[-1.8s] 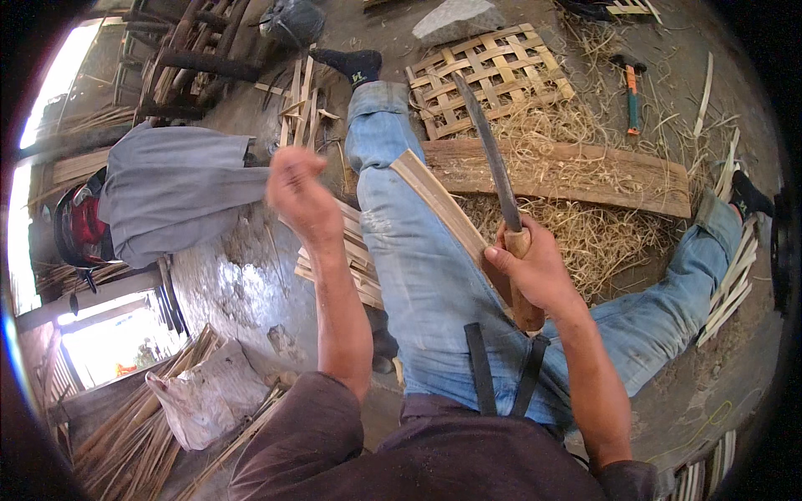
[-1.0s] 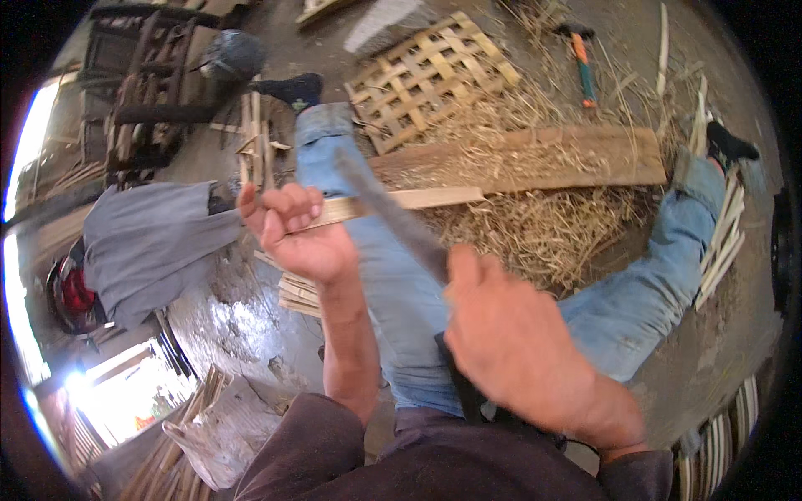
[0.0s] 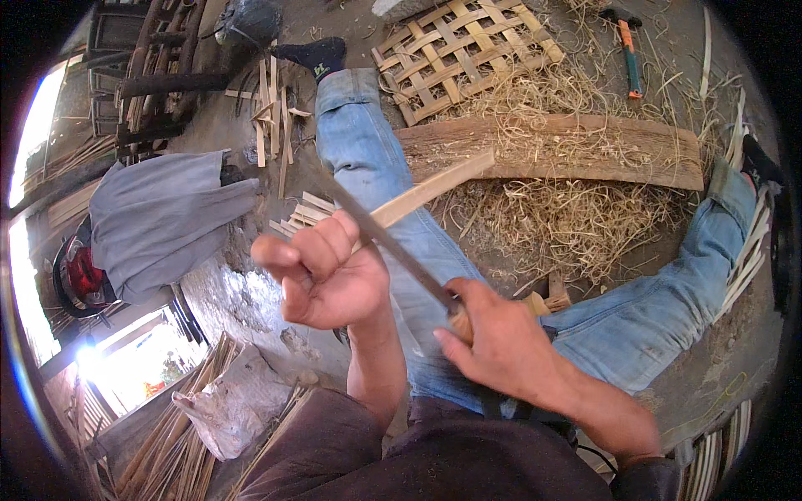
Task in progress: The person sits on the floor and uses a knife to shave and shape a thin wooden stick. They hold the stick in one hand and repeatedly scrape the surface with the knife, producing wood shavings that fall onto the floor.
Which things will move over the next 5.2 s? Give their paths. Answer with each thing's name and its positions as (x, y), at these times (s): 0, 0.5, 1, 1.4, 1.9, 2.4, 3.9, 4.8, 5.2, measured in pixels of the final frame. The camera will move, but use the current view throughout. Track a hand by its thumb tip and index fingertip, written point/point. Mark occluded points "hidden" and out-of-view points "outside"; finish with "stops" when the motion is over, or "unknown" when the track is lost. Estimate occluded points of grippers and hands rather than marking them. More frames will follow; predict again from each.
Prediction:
flat pale wooden stick: (414, 199) (427, 191) (442, 179) (407, 183) (401, 192) (413, 183) (376, 173) (403, 183) (388, 194)
long knife with wooden handle: (411, 266) (452, 238) (507, 200) (499, 192) (409, 252) (452, 228) (517, 194) (480, 211) (490, 210)
left hand: (291, 281)/(293, 258) (302, 302)/(319, 274) (312, 299)/(317, 278) (275, 239)/(263, 220) (278, 254)/(270, 224) (279, 229)/(270, 215) (203, 237)/(226, 234) (294, 202)/(258, 168) (287, 224)/(277, 173)
right hand: (455, 323)/(466, 285) (487, 274)/(495, 247) (520, 236)/(530, 223) (512, 245)/(527, 230) (434, 311)/(449, 285) (469, 273)/(479, 250) (537, 239)/(547, 227) (503, 271)/(518, 253) (510, 270)/(525, 256)

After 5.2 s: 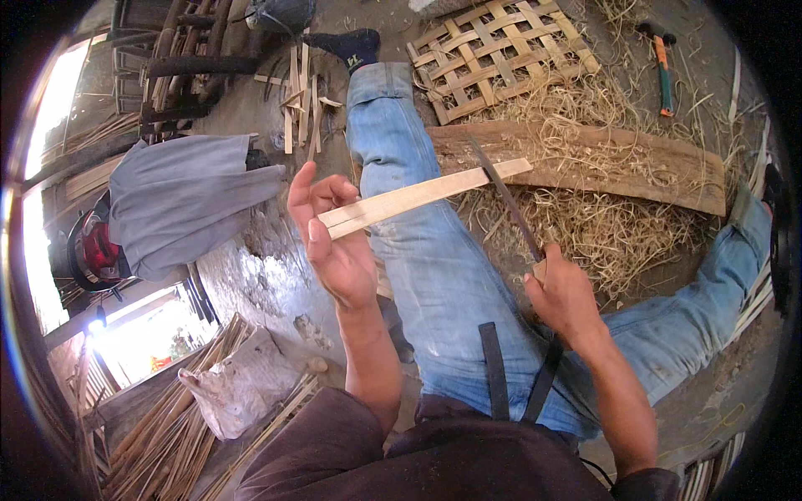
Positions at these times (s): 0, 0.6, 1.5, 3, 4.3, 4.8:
flat pale wooden stick: (420, 194) (426, 190) (433, 186) (462, 193) (473, 185) (428, 181)
long knife with wooden handle: (516, 217) (427, 244) (523, 219) (477, 242) (539, 194) (525, 199)
left hand: (316, 217)/(307, 164) (310, 216)/(319, 206) (299, 215)/(306, 184) (301, 317)/(336, 269) (296, 316)/(324, 281) (274, 253)/(289, 226)
right hand: (531, 278)/(547, 265) (446, 313)/(470, 295) (527, 268)/(545, 258) (499, 292)/(509, 274) (555, 255)/(556, 237) (549, 255)/(558, 237)

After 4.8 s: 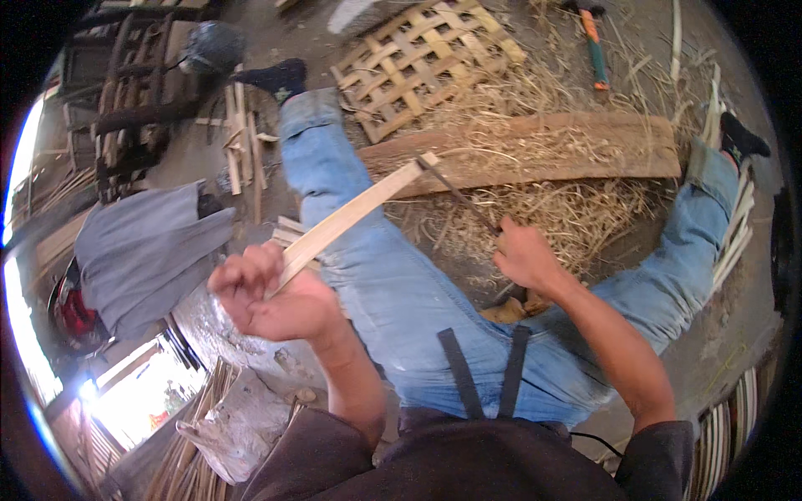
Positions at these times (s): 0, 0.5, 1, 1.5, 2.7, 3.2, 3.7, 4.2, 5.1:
flat pale wooden stick: (351, 213) (334, 225) (333, 221) (334, 219) (333, 213) (344, 206) (345, 199) (341, 205) (338, 205)
long knife with wooden handle: (466, 203) (450, 212) (449, 215) (398, 243) (449, 205) (474, 186) (352, 252) (468, 182) (349, 254)
left hand: (223, 306)/(232, 278) (275, 277)/(240, 260) (253, 263)/(258, 249) (274, 278)/(265, 267) (250, 261)/(248, 257) (254, 247)/(251, 242) (249, 242)/(246, 240) (250, 246)/(244, 244) (244, 239)/(247, 241)
right hand: (500, 253)/(506, 233) (469, 259)/(479, 238) (468, 262)/(478, 239) (417, 303)/(432, 281) (482, 244)/(492, 228) (493, 243)/(504, 228) (385, 299)/(396, 281) (481, 236)/(490, 223) (390, 291)/(397, 273)

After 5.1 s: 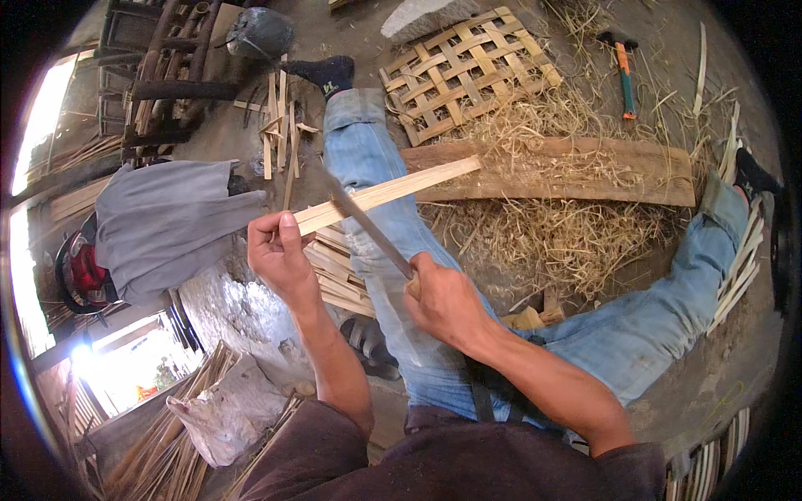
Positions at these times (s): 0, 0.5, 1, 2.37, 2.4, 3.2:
flat pale wooden stick: (382, 194) (384, 195) (388, 195) (381, 212) stops
long knife with wooden handle: (382, 244) (414, 222) (492, 204) (425, 254) (404, 257) (463, 230)
right hand: (418, 285)/(426, 269) (451, 264)/(463, 253) (507, 248)/(519, 237) (445, 306)/(462, 283) (431, 318)/(447, 291) (474, 280)/(483, 265)

